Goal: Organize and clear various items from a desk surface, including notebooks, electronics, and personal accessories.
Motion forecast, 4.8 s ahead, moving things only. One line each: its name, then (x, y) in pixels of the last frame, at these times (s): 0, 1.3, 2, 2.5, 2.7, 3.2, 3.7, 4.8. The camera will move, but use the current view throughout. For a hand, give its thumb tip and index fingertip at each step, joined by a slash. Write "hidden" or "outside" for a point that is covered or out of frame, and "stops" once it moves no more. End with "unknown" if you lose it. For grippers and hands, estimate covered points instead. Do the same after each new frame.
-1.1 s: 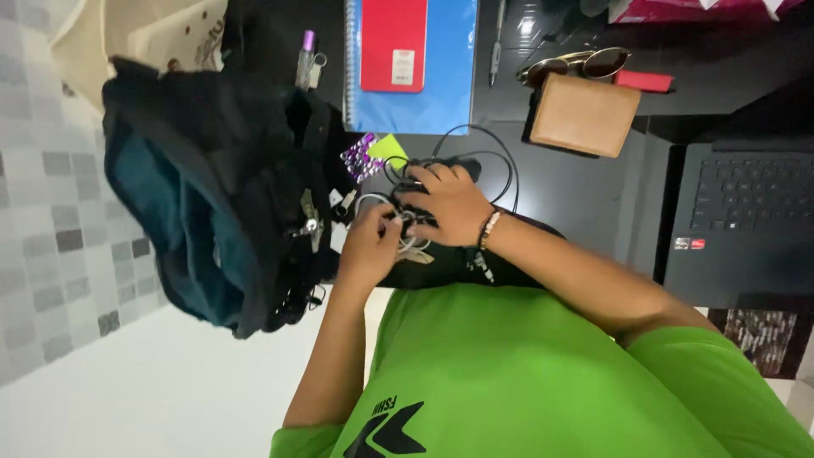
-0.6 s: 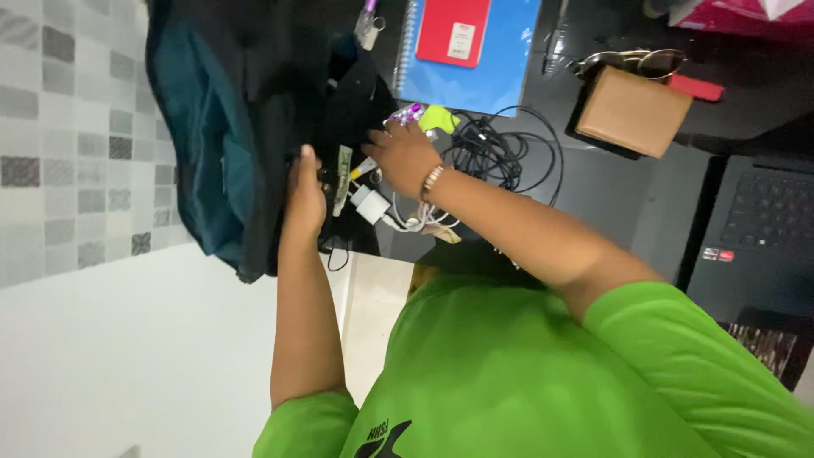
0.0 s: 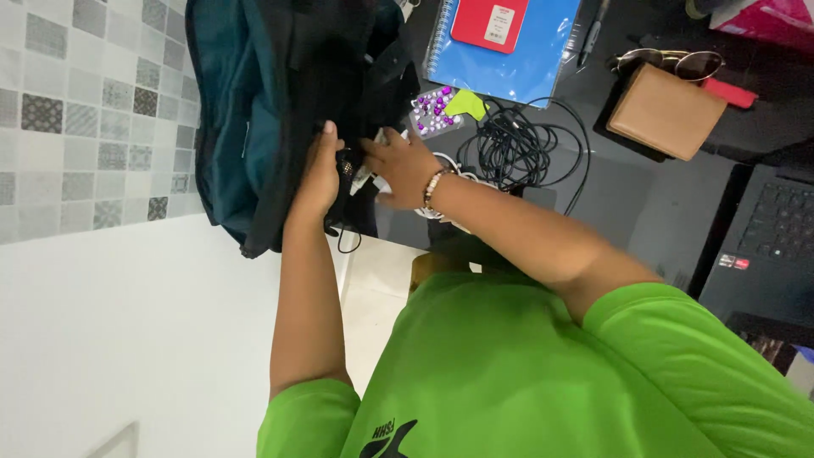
black backpack with teal lining: (286, 108) (251, 94) stops
tangled black cable with adapter: (514, 146) (493, 117) (550, 113) (528, 120) (523, 127) (513, 139) (518, 140) (463, 146)
white charger with cable: (404, 197) (520, 137) (520, 137) (520, 137) (520, 137) (520, 137) (520, 137) (409, 177)
pale green ointment tube: (361, 176) (452, 105) stops
purple gem sheet with green tag: (445, 108) (445, 108) (445, 108) (445, 108) (445, 108) (461, 101) (452, 104) (413, 90)
left hand: (328, 123)/(336, 132) (494, 155)/(480, 140) (559, 162)/(549, 146) (515, 168)/(491, 135) (515, 175)/(494, 128) (472, 122)/(470, 103) (465, 128)/(466, 97) (505, 231)/(489, 214)
right hand: (377, 199)/(367, 160) (506, 138)/(509, 131) (573, 118)/(576, 116) (540, 147)/(560, 139) (532, 156)/(548, 138) (534, 130)/(550, 92) (553, 152)/(573, 121) (487, 146)/(492, 140)

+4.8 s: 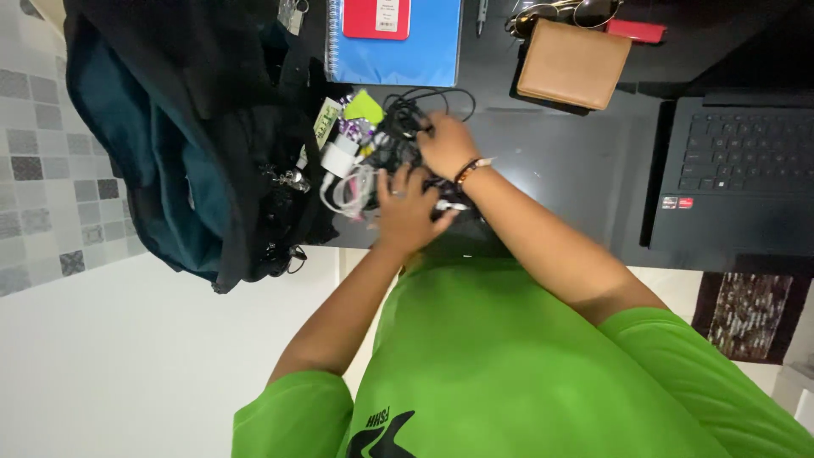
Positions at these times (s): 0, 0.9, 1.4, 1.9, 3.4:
tangled black cable with adapter: (402, 137) (378, 109) stops
white charger with cable: (346, 176) (312, 141) stops
tan leather wallet: (572, 65) (573, 58) outside outside outside
gray pen: (482, 15) (482, 15) (482, 15) outside outside
left hand: (451, 213)/(432, 199) (539, 101)/(531, 62) outside outside (517, 13)/outside
right hand: (418, 133)/(424, 126) (576, 73)/(600, 68) outside outside (586, 47)/(595, 29)

